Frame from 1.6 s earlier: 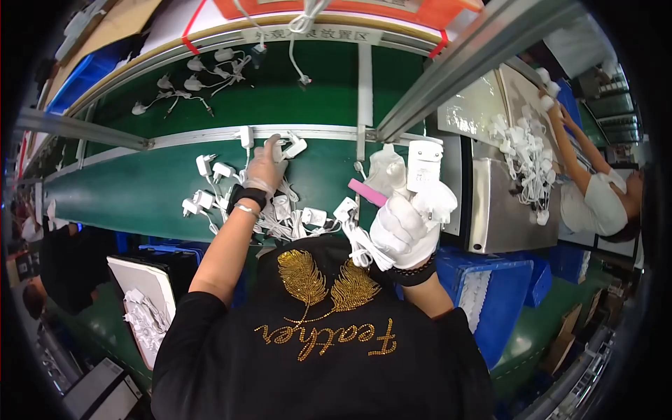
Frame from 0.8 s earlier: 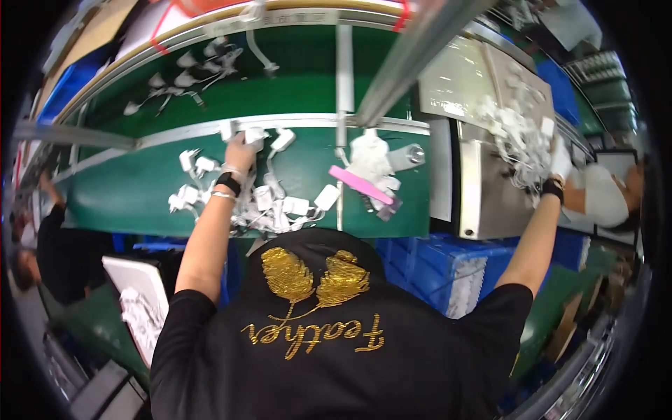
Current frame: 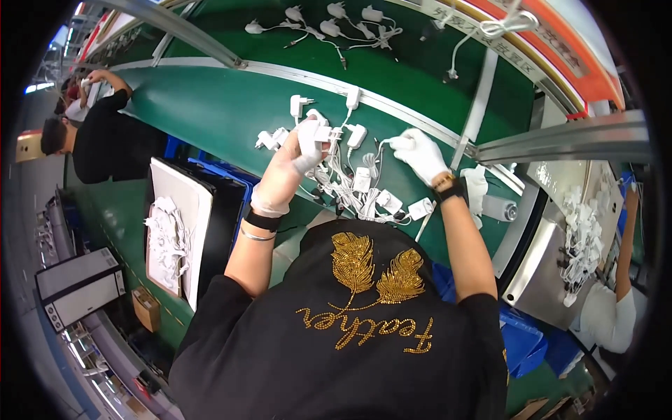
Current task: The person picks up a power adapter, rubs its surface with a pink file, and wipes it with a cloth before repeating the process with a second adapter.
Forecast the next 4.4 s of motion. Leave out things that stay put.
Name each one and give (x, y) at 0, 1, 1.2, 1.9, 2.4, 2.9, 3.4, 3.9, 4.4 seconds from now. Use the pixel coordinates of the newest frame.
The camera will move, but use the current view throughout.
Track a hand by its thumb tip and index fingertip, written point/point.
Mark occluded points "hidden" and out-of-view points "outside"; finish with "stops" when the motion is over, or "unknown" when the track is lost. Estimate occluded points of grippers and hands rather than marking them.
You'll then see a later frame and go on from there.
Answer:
white power adapter: (314, 134) (392, 177) (390, 177) (390, 189) (414, 191) (458, 196) (460, 206) (515, 215) (531, 245)
white power adapter: (401, 143) (445, 196) (440, 198) (442, 208) (462, 210) (488, 211) (483, 219) (504, 229) (531, 282)
bunch of white power adapters: (331, 23) (331, 23) (331, 23) (331, 23) (331, 23) (331, 23) (375, 43) (355, 38) (421, 101)
left hand: (318, 148)/(318, 117) (400, 202)/(402, 152) (399, 202)/(399, 154) (400, 217)/(400, 175) (422, 207)/(424, 173) (448, 94)/(438, 61) (414, 65)/(400, 40) (363, 52)/(357, 41) (400, 98)/(395, 87)
right hand: (400, 156)/(399, 138) (439, 202)/(455, 163) (420, 218)/(452, 162) (413, 221)/(441, 182) (401, 195)/(431, 162) (498, 226)/(474, 179) (494, 230)/(471, 210) (529, 229)/(501, 204) (526, 261)/(515, 261)

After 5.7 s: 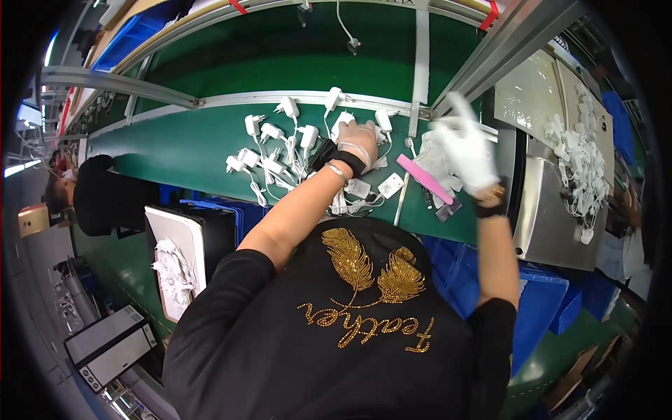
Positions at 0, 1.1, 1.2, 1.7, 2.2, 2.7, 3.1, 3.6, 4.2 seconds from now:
white power adapter: (344, 124) (352, 151) (356, 155) (355, 169) (292, 125) (393, 143) (439, 135) (467, 145) (589, 173)
white power adapter: (383, 121) (387, 151) (393, 156) (394, 166) (432, 157) (413, 146) (452, 172) (483, 182) (588, 190)
white power adapter: hidden (334, 124) (334, 124) (334, 124) (334, 124) (334, 124) (344, 127) (286, 102) (299, 134)
left hand: (368, 141)/(367, 123) (361, 186)/(349, 119) (365, 190)/(355, 124) (363, 195)/(358, 144) (322, 153)/(307, 107) (362, 155)/(359, 125) (350, 142)/(340, 115) (300, 107)/(277, 84) (299, 139)/(302, 129)
right hand: (446, 127)/(455, 99) (367, 179)/(388, 124) (369, 181)/(392, 130) (370, 192)/(390, 149) (398, 179)/(423, 132) (409, 154)/(417, 119) (459, 146)/(400, 124) (478, 168)/(448, 143) (600, 177)/(598, 161)

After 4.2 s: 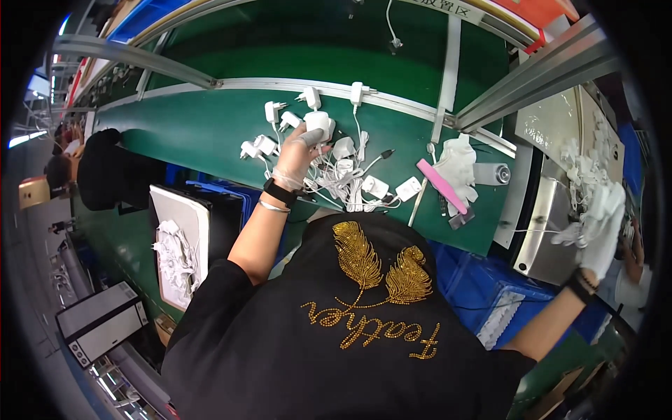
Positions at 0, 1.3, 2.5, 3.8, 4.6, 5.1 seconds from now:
white power adapter: (318, 127) (323, 145) (362, 172) (381, 168) (471, 159) (482, 163)
white power adapter: (344, 148) (377, 149) (404, 176) hidden (476, 199) (484, 198)
white power adapter: (357, 93) (357, 93) (357, 93) (357, 93) (356, 86) (285, 99)
left hand: (318, 132)/(321, 122) (342, 170)/(324, 123) (378, 202)/(368, 146) (369, 155)/(380, 135) (365, 91)/(358, 87) (288, 112)/(314, 62)
right hand: (609, 205)/(608, 189) (366, 163)/(381, 123) (378, 197)/(399, 150) (361, 186)/(398, 137) (477, 180)/(431, 157) (488, 181)/(456, 156)

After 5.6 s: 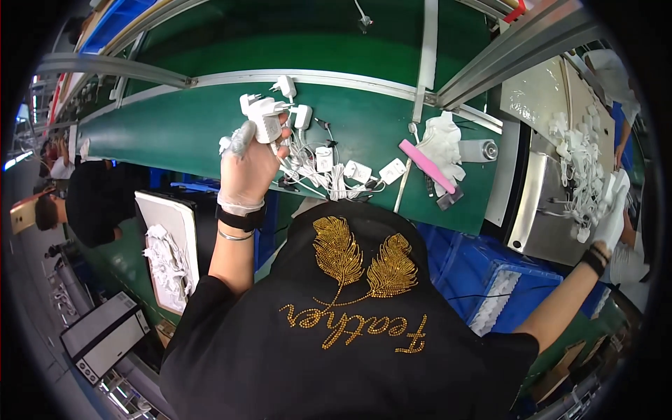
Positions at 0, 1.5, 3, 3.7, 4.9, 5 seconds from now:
white power adapter: (266, 119) (306, 133) (324, 160) (335, 158) (457, 137) (498, 146)
white power adapter: (392, 171) (405, 172) (377, 162) hidden (468, 173) (488, 181)
left hand: (246, 126)/(268, 104) (332, 161)/(311, 104) (353, 192)/(343, 130) (362, 172)/(355, 147) (346, 153)/(352, 131) (337, 147)/(341, 126)
right hand: (620, 190)/(609, 184) (451, 163)/(413, 120) (356, 189)/(380, 142) (349, 178)/(370, 121) (472, 157)/(432, 141) (514, 165)/(477, 144)

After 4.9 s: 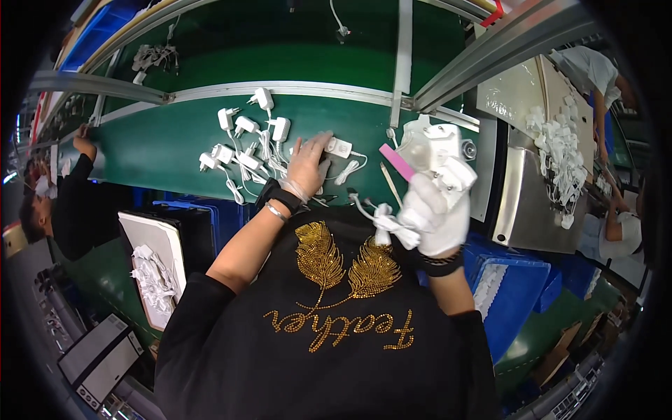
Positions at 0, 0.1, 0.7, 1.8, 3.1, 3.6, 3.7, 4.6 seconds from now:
white power adapter: (443, 145) (482, 150) hidden hidden hidden hidden hidden hidden
white power adapter: (454, 178) (473, 185) hidden hidden hidden hidden hidden hidden
white power adapter: hidden hidden (299, 157) (322, 143) (329, 166) (322, 160) (318, 155) (417, 152)
white power adapter: (338, 147) (338, 147) (338, 147) (369, 143) (377, 169) (381, 161) (375, 167) (439, 137)
left hand: (328, 162)/(333, 139) (319, 156)/(322, 134) (306, 162)/(287, 144) (341, 173)/(322, 107) (346, 192)/(334, 139) (328, 155)/(335, 136) (310, 140)/(333, 138) (301, 134)/(282, 107)
right hand: (456, 162)/(417, 149) (498, 166)/(460, 148) (534, 123)/(540, 110) (383, 162)/(379, 110) (357, 195)/(376, 142) (368, 170)/(378, 135) (376, 161)/(377, 136) (457, 139)/(411, 109)

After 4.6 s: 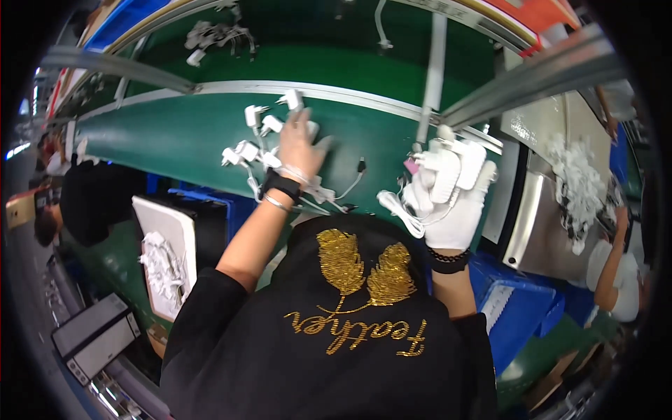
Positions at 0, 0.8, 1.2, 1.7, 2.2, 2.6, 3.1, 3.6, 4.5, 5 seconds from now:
white power adapter: (445, 174) (482, 172) (540, 198) (612, 217) hidden hidden hidden hidden hidden hidden
white power adapter: (469, 163) (488, 202) (519, 220) (608, 229) hidden hidden hidden hidden hidden hidden
white power adapter: (308, 130) (346, 147) (288, 119) (304, 144) (315, 150) (310, 163) (319, 161) (346, 178) (331, 169) (398, 147)
white power adapter: (293, 101) (293, 101) (293, 101) (293, 101) (357, 111) (344, 127) (365, 163) (376, 187) (377, 184) (367, 108)
left hand: (328, 140)/(311, 112) (343, 152)/(350, 129) (290, 125)/(298, 97) (300, 151)/(306, 131) (329, 174)/(300, 122) (328, 179)/(309, 135) (344, 178)/(323, 133) (371, 198)/(359, 151) (339, 159)/(347, 145) (353, 82)/(334, 57)
right hand: (484, 165)/(442, 130) (488, 199)/(464, 167) (559, 206)/(531, 179) (622, 215)/(619, 212) (359, 111)/(380, 94) (357, 125)/(353, 126) (374, 180)/(392, 137) (364, 208)/(373, 157) (395, 184)/(401, 151) (426, 147)/(408, 126)

